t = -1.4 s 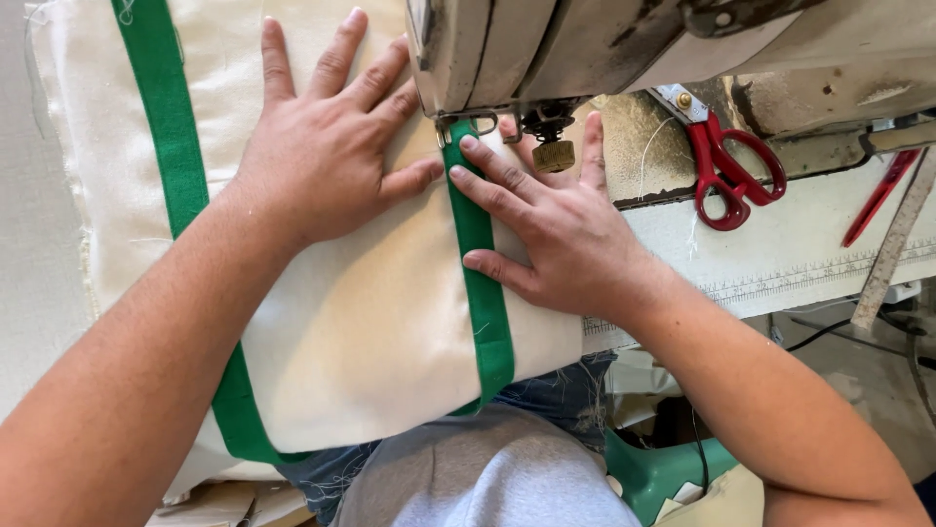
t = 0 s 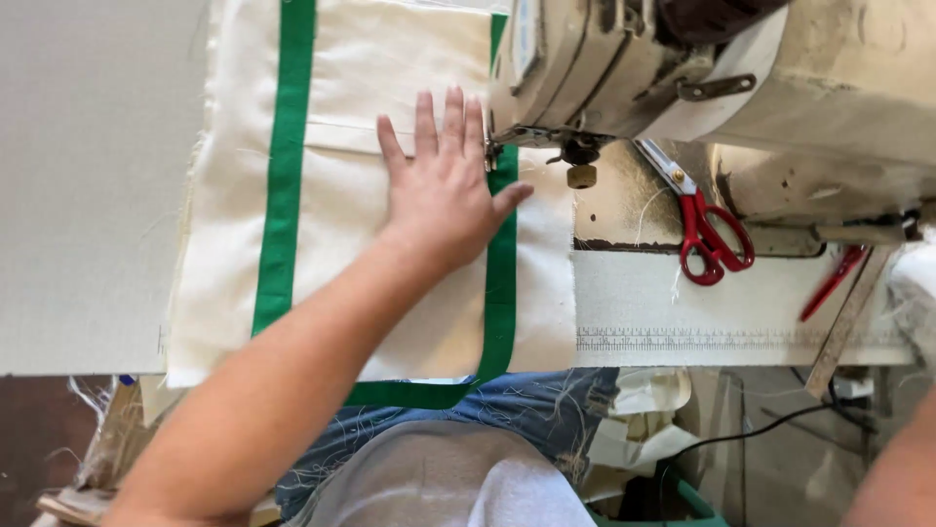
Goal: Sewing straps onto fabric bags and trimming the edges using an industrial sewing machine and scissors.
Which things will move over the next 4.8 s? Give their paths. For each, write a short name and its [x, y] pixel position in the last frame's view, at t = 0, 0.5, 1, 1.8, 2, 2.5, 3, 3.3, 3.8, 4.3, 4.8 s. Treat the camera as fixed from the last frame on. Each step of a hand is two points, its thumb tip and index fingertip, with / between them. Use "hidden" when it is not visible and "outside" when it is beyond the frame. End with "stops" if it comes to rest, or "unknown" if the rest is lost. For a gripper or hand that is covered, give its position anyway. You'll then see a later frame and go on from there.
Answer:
cream fabric bag with green straps: [383, 198] [384, 206] [170, 100] [140, 44] [178, 129] [209, 230] [195, 262] [219, 266] [224, 278] [209, 278] [86, 235]
red-handled scissors: [695, 217] [695, 217] [695, 217] [695, 217] [695, 217] [695, 217] [695, 270] [572, 463] [475, 380] [424, 292] [589, 344]
left hand: [528, 185]/[475, 102] [536, 205]/[470, 130] [341, 114]/[282, 7] [252, 102]/[233, 18] [264, 246]/[274, 155] [386, 312]/[366, 209] [432, 335]/[392, 232] [430, 341]/[387, 232] [425, 356]/[374, 249] [426, 376]/[366, 261] [279, 233]/[204, 151]

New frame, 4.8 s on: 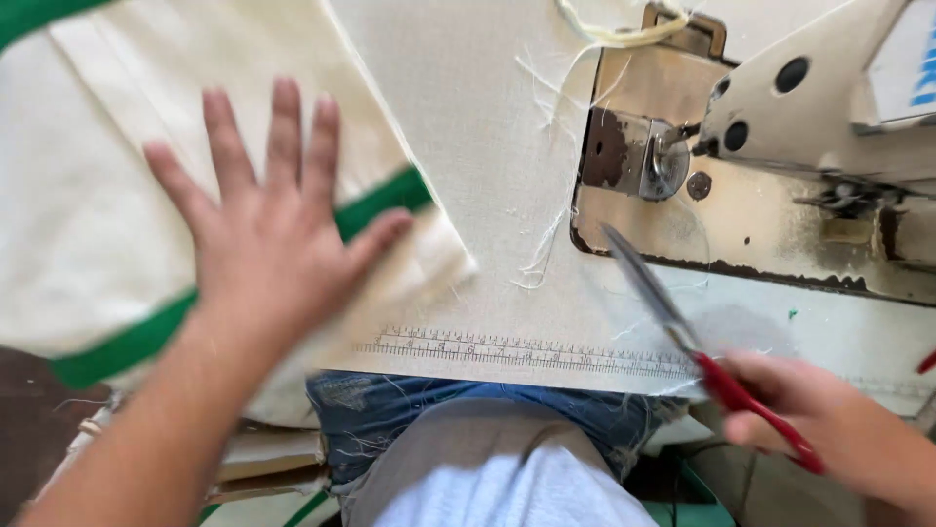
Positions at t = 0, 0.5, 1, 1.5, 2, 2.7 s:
cream fabric bag with green straps: [190, 190] [287, 92] [220, 159] [272, 174] [308, 214] [396, 275]
red-handled scissors: [705, 363] [880, 255] stops
left hand: [420, 214]/[330, 95] [490, 89]/outside [358, 70]/outside [244, 420]/[23, 290] [238, 488]/[237, 476] [527, 250]/[583, 184]
right hand: [722, 416]/[710, 388] [696, 322]/[715, 245] [572, 371]/[545, 276] [554, 394]/[541, 335] [544, 332]/[512, 281] [575, 392]/[559, 340]

